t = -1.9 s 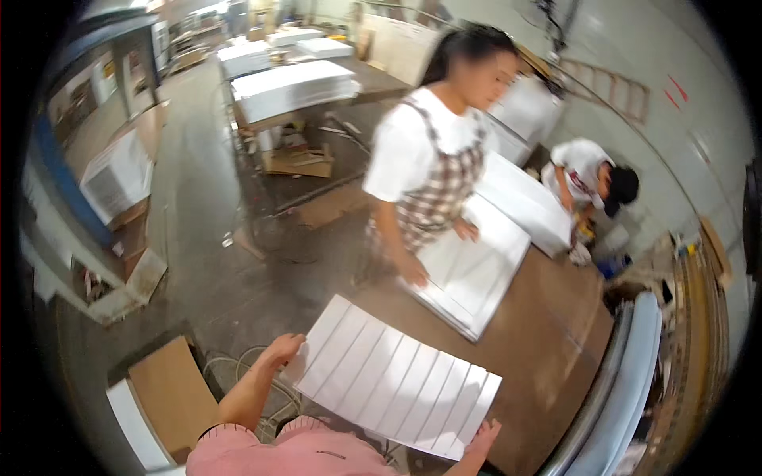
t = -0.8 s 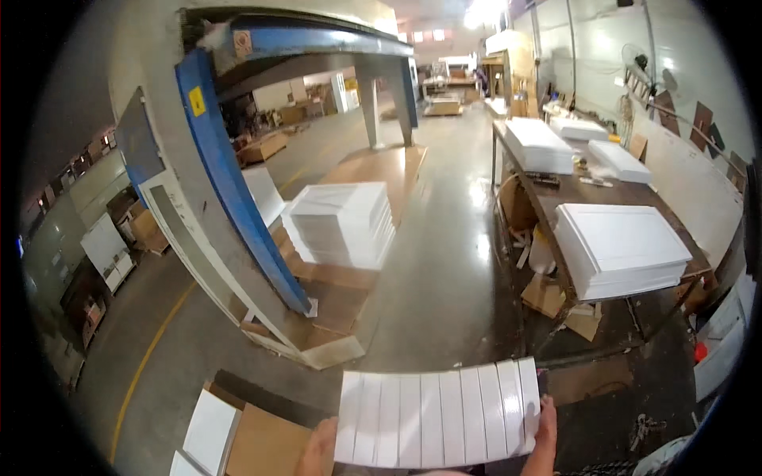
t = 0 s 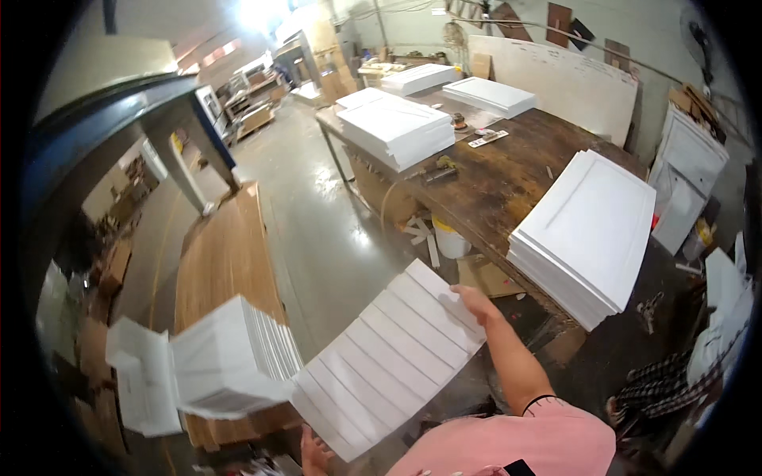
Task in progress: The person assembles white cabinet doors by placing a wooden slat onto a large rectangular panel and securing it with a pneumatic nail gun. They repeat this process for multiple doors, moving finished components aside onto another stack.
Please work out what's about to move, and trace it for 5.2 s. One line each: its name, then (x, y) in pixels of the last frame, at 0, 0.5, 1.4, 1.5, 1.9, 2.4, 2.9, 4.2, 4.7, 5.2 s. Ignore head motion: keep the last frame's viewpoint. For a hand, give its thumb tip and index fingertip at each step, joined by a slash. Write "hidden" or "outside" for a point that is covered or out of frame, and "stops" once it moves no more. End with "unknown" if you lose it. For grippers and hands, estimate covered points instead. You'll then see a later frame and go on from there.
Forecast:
bunch of white slats laid side by side: (387, 357) (420, 256) (489, 183) stops
left hand: (302, 427)/(316, 425) (339, 292)/(350, 302) (436, 222)/(443, 234) (419, 212)/(427, 218) (368, 138)/(372, 127) (364, 137)/(369, 126) (351, 124)/(356, 118) (366, 96)/(364, 91) (374, 139)/(383, 131) (378, 136)/(384, 129)
right hand: (452, 287)/(453, 291) (479, 208)/(483, 218) (474, 204)/(478, 204) (462, 203)/(466, 204) (422, 163)/(425, 164) (395, 143)/(413, 136) (395, 149)/(408, 147) (433, 129)/(446, 134) (444, 164)/(452, 167) (465, 145)/(472, 141)

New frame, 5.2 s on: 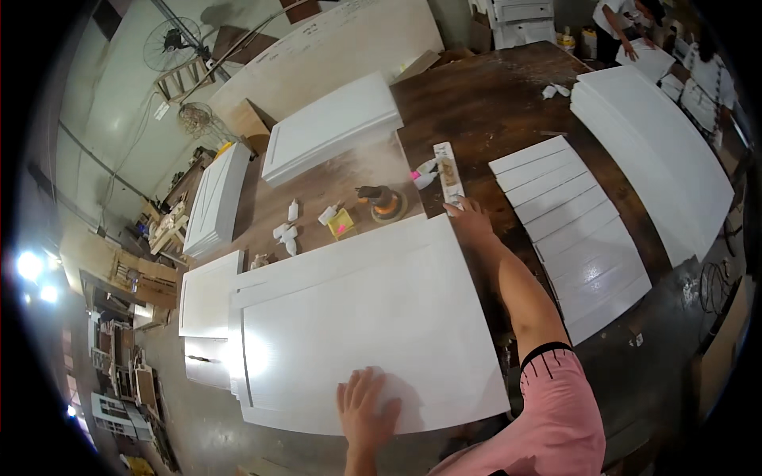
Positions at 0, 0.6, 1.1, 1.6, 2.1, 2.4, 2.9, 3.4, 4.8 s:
spacer template with wooden handle: (449, 174) (476, 196) (471, 290) (442, 311) (430, 322) (430, 322) (430, 322) (430, 322) (442, 321)
white wooden slat: hidden hidden hidden hidden (629, 313) (616, 310) (640, 328) (532, 418) (411, 352)
left hand: (397, 401)/(383, 379) (398, 399)/(383, 379) (396, 396)/(382, 377) (398, 407)/(390, 412) (422, 446)/(422, 445) (572, 356)/(562, 341) (564, 369)/(573, 369) (521, 427)/(518, 405) (422, 350)/(411, 328)
right hand: (452, 223)/(447, 206) (476, 213)/(487, 197) (465, 297)/(465, 259) (435, 316)/(435, 283) (523, 321)/(530, 284) (642, 284)/(647, 275) (688, 271)/(666, 261) (564, 278)/(491, 285) (438, 318)/(434, 290)

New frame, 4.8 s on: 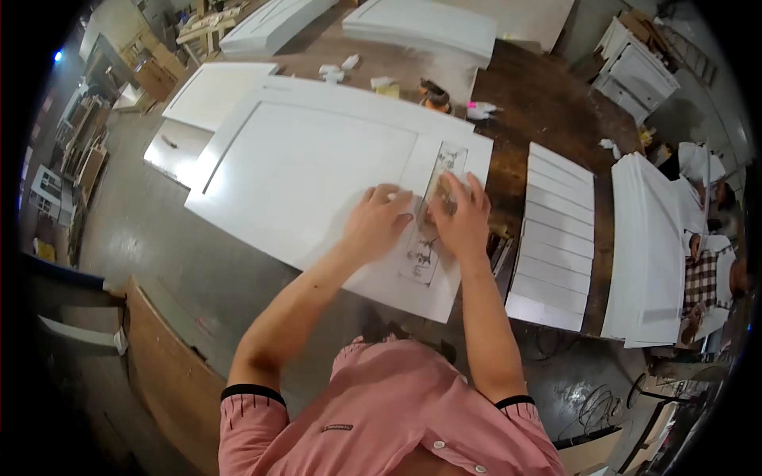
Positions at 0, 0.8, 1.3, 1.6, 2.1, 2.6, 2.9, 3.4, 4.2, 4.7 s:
yellow pneumatic nail gun: (500, 252) (500, 252) (500, 252) (491, 222) (459, 139) (445, 141) (450, 160) (417, 255) (501, 232) hidden
left hand: (406, 218)/(411, 192) (426, 184)/(437, 157) (423, 178)/(414, 143) (422, 182)/(418, 145) (422, 179)/(417, 141) (425, 180)/(419, 143) (419, 181)/(413, 140) (379, 272)/(389, 217) (384, 258)/(386, 212) (382, 253)/(383, 212)
right hand: (435, 202)/(447, 178) (434, 210)/(445, 179) (467, 237)/(470, 233) (493, 229)/(500, 230) (461, 129)/(463, 124) (437, 135)/(446, 145) (454, 170)/(456, 136) (407, 290)/(411, 244) (493, 226)/(505, 215) (428, 214)/(448, 180)

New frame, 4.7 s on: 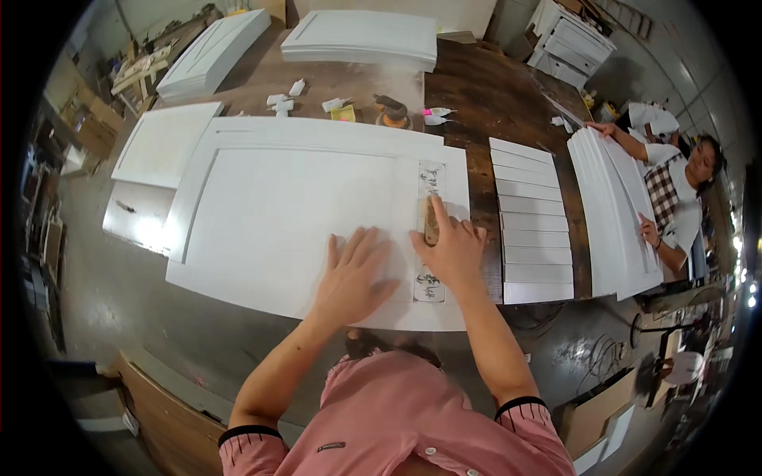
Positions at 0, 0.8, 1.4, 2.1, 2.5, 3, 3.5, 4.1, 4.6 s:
white cabinet door: (316, 224) (316, 218) (310, 135) (320, 210) (307, 297) outside outside outside outside
spacer template with wooden handle: (431, 224) (481, 238) (486, 243) (491, 249) stops
left hand: (392, 283)/(385, 245) (379, 327)/(387, 302) (246, 172)/(186, 142) (282, 302)/(262, 274) (298, 443)/(251, 407) outside outside outside outside
right hand: (425, 235)/(437, 199) (487, 246)/(494, 233) (498, 219)/(507, 169) (522, 233)/(498, 217) (479, 290)/(463, 280) outside/(323, 473) outside outside outside

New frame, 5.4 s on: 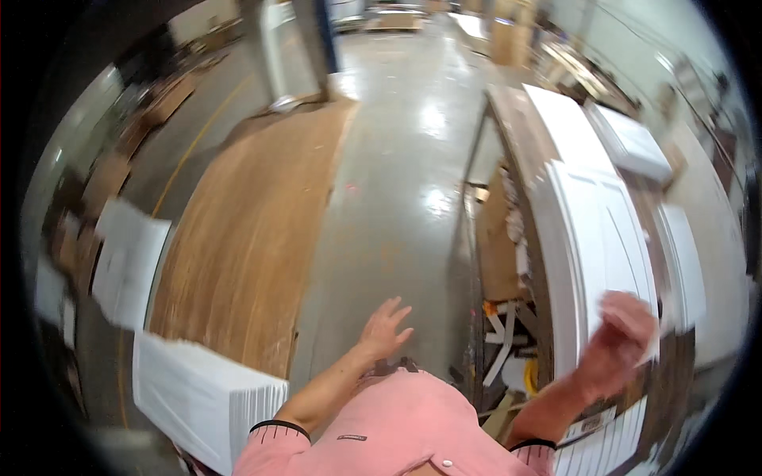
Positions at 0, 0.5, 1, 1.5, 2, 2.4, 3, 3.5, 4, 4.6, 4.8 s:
white cabinet door: (605, 256) (605, 256) (605, 256) (603, 267) (663, 249) (651, 265) (601, 293) stops
spacer template with wooden handle: (588, 425) (588, 425) (588, 425) (588, 425) (588, 425) (588, 425) (591, 423) (627, 394) (628, 361) stops
left hand: (410, 331)/(409, 309) (534, 302)/(545, 285) (580, 258)/(598, 248) (559, 268)/(580, 270) (632, 123)/(615, 99) (609, 140)/(603, 151) (594, 242)/(607, 236) (591, 334)/(607, 331) (589, 333)/(604, 331) (585, 378)/(598, 372) (587, 374)/(600, 372)
right hand: (612, 323)/(608, 318) (691, 366)/(706, 357) (668, 225)/(669, 214) (599, 396)/(612, 391) (663, 389)/(663, 384) (671, 365)/(669, 365) (589, 419)/(595, 423) (625, 395)/(639, 397) (626, 355)/(636, 359) outside outside

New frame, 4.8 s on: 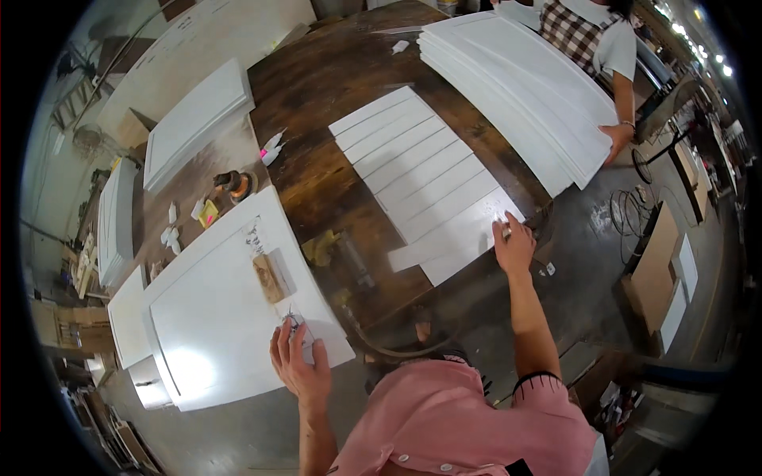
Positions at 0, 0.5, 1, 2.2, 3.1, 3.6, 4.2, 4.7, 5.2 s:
white wooden slat: (450, 236) (427, 265) (308, 323) (281, 356) (220, 341) (238, 340) (263, 293) stops
left hand: (314, 344)/(303, 328) (321, 346)/(306, 330) (319, 357)/(291, 306) (167, 314)/(163, 290) (239, 366)/(227, 333) (243, 351)/(231, 329) (267, 309)/(246, 299) (271, 290)/(252, 284) (270, 302)/(254, 282)
right hand: (492, 229)/(507, 214) (469, 288)/(461, 263) (336, 376)/(330, 333) (340, 395)/(324, 350) (281, 389)/(269, 353) (286, 298)/(276, 265) (280, 290)/(269, 258) (280, 285)/(269, 260) (281, 275)/(275, 257)

